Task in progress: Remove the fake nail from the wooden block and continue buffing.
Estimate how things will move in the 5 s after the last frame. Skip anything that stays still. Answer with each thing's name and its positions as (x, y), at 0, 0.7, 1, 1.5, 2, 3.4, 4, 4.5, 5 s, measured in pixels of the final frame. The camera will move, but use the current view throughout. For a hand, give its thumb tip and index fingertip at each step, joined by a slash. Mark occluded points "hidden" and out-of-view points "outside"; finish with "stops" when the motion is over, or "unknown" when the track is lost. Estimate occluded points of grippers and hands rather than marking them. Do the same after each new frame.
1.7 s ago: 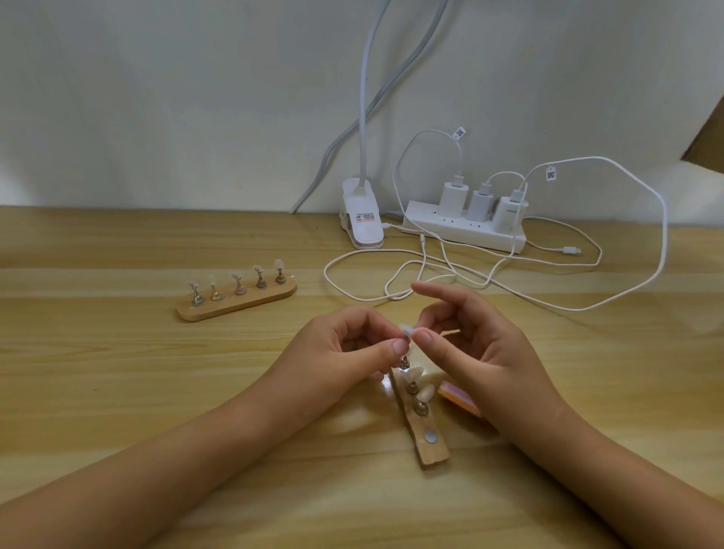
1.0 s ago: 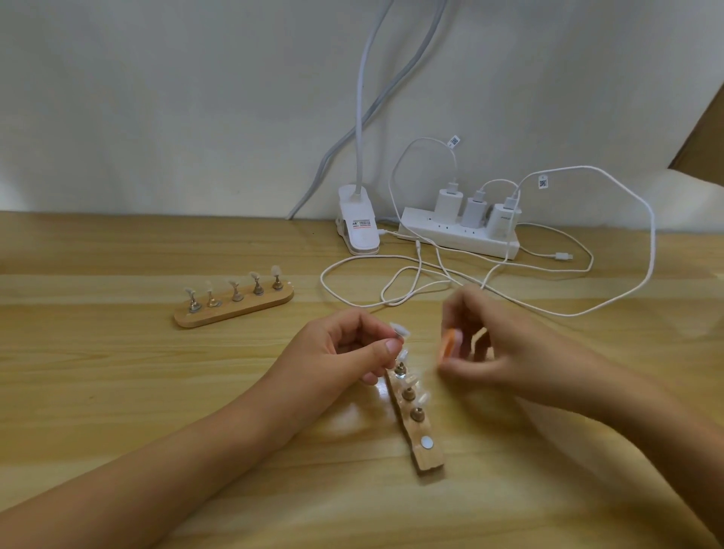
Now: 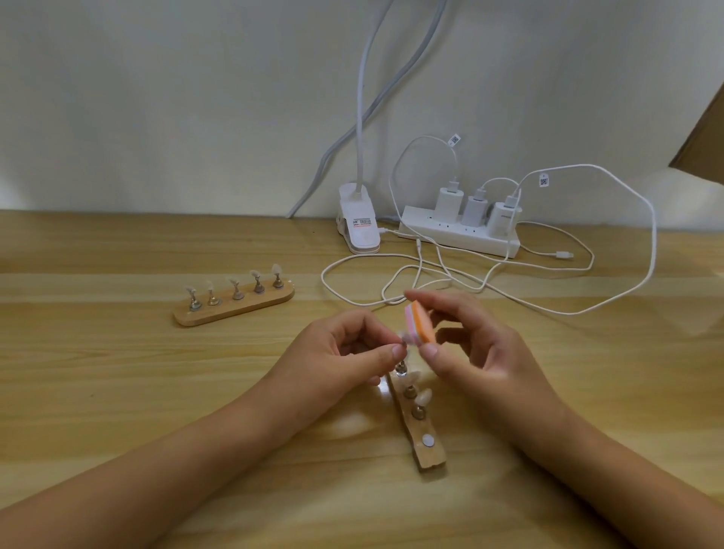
orange and pink nail buffer: (420, 324) (433, 320) (430, 327) (411, 353) (418, 341) (434, 332) (433, 327) (435, 314) (437, 303)
left hand: (408, 354)/(405, 352) (414, 356)/(408, 358) (406, 357)/(409, 358) (414, 361)/(408, 358) (406, 357)/(407, 350) (403, 349)/(397, 342) (397, 342)/(389, 338) (394, 337)/(390, 330) (399, 338)/(391, 328)
right hand: (418, 346)/(405, 294) (416, 342)/(420, 291) (420, 349)/(413, 287) (404, 375)/(398, 316) (423, 356)/(418, 326) (447, 336)/(430, 322) (444, 338)/(432, 325) (443, 331)/(432, 316) (427, 321)/(434, 290)

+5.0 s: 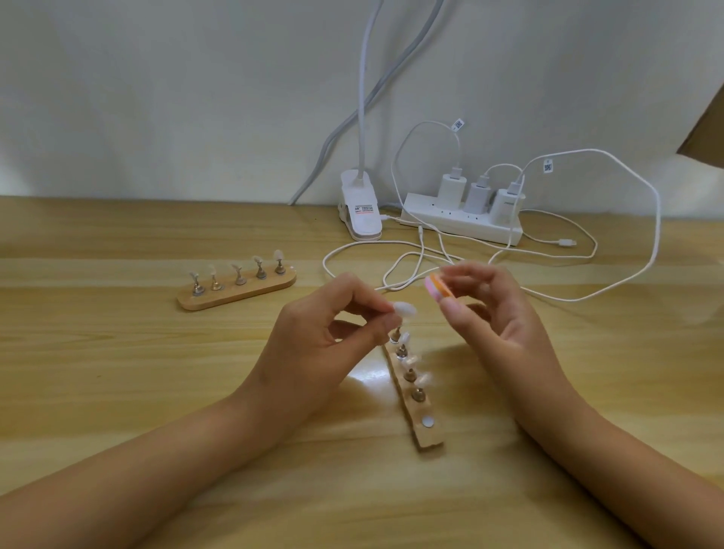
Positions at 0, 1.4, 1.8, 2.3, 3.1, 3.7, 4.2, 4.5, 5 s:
orange and pink nail buffer: (438, 288) (435, 310) (419, 310) (420, 311) (439, 320) (424, 317) (427, 302) (428, 305) (449, 291)
white fake nail on metal stand: (403, 309) (407, 325) (404, 317) (412, 324) (416, 331) (403, 321) (401, 311) (401, 315) (408, 321)
left hand: (399, 321)/(391, 311) (396, 330)/(408, 335) (395, 325)/(407, 331) (405, 330)/(408, 316) (400, 331)/(402, 323) (407, 333)/(395, 324) (405, 325)/(391, 318) (400, 326)/(396, 319) (405, 336)/(399, 335)
right hand: (428, 305)/(435, 275) (434, 327)/(421, 292) (421, 331)/(409, 297) (429, 325)/(417, 302) (442, 330)/(438, 306) (426, 329)/(430, 300) (429, 323)/(424, 272) (427, 326)/(407, 280) (437, 311)/(438, 255)

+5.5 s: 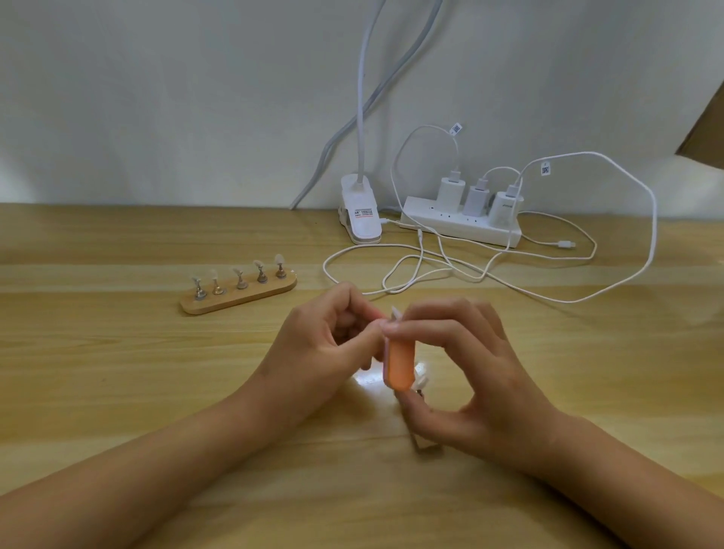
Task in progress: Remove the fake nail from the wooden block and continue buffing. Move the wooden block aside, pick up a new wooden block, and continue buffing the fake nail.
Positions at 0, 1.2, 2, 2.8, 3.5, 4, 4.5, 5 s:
orange and pink nail buffer: (398, 362) (442, 325) stops
narrow wooden nail block: (420, 405) (420, 405) (430, 402) (701, 288) outside stops
white fake nail on metal stand: (395, 315) (423, 414) hidden hidden hidden hidden hidden hidden
left hand: (391, 324)/(383, 327) (396, 367)/(383, 366) (366, 293)/(363, 316) (346, 289)/(347, 323) unknown
right hand: (402, 373)/(392, 320) (441, 482)/(448, 397) (467, 399)/(459, 387) (681, 309)/(698, 305) unknown

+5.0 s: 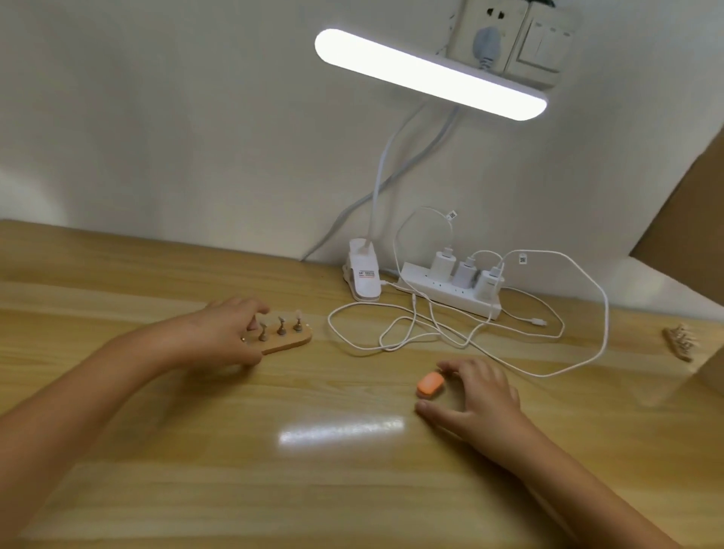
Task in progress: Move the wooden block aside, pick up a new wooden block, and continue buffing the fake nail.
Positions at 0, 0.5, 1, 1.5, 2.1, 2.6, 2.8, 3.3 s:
orange and pink nail buffer: (430, 385) (458, 358) (471, 348) (448, 366) (418, 380) (417, 395) (438, 371) (439, 365)
rounded wooden nail block: (258, 343) (425, 497) stops
clear fake nail on metal stand: hidden (421, 446) (413, 454) (405, 386) (404, 392) (408, 395) (409, 396) (424, 450)
left hand: (262, 356)/(274, 304) (398, 459)/(408, 412) (423, 466)/(417, 456) (416, 401)/(412, 392) (406, 400)/(424, 401) (413, 405)/(427, 404) (414, 405)/(425, 408) (420, 458)/(428, 452)
right hand: (414, 398)/(431, 358) (473, 364)/(435, 341) (494, 345)/(434, 335) (444, 388)/(443, 340) (417, 400)/(411, 365) (418, 411)/(413, 359) (431, 395)/(431, 353) (434, 382)/(437, 347)

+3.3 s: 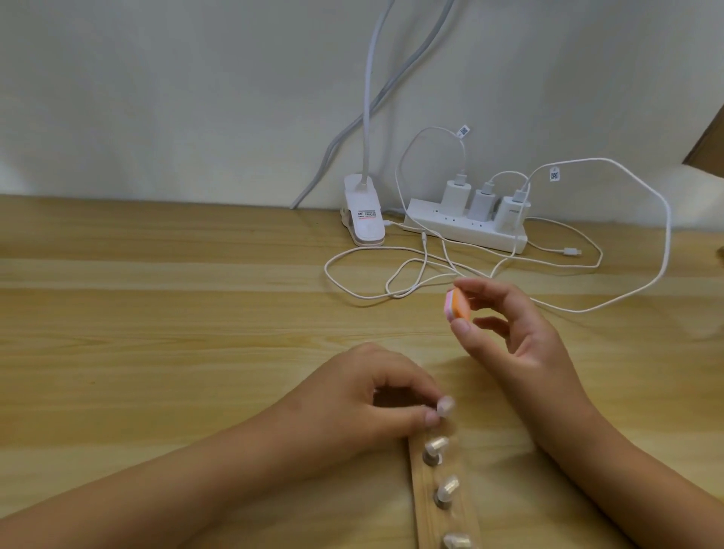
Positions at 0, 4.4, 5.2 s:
clear fake nail on metal stand: (443, 408) (464, 379) (418, 396)

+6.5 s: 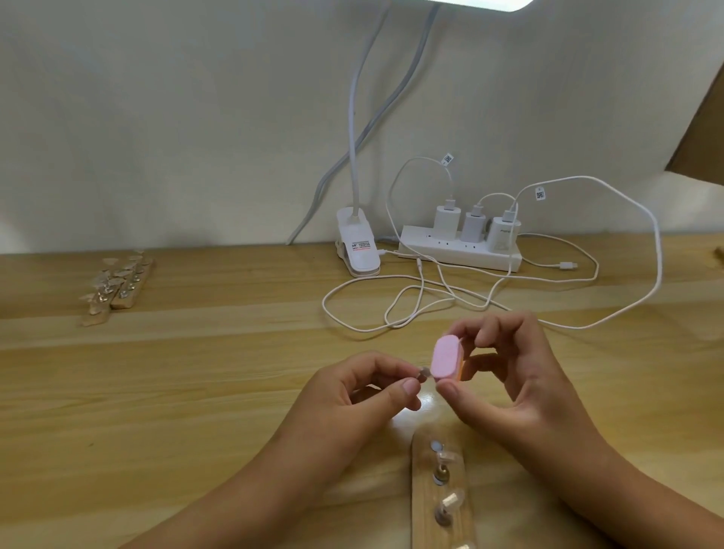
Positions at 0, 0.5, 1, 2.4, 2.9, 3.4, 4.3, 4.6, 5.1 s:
orange and pink nail buffer: (447, 358) (439, 364) (436, 383) (430, 383) (429, 381) (437, 374) (428, 383) (428, 396) (436, 381)
clear fake nail on metal stand: (424, 374) (422, 374) (414, 396) hidden hidden (422, 370) (410, 375) (414, 379) (420, 385)
left hand: (423, 381)/(426, 376) (419, 394)/(423, 382) (428, 400)/(434, 398) (424, 392)/(432, 385) (424, 393)/(430, 386) (429, 385)/(416, 380) (430, 404)/(407, 396) (428, 405)/(411, 401) (433, 406)/(414, 403)
right hand: (444, 389)/(470, 347) (438, 390)/(438, 326) (424, 408)/(425, 355) (428, 408)/(415, 363) (423, 400)/(416, 360) (445, 384)/(422, 354) (430, 410)/(421, 365) (422, 420)/(423, 368) (429, 400)/(425, 362)

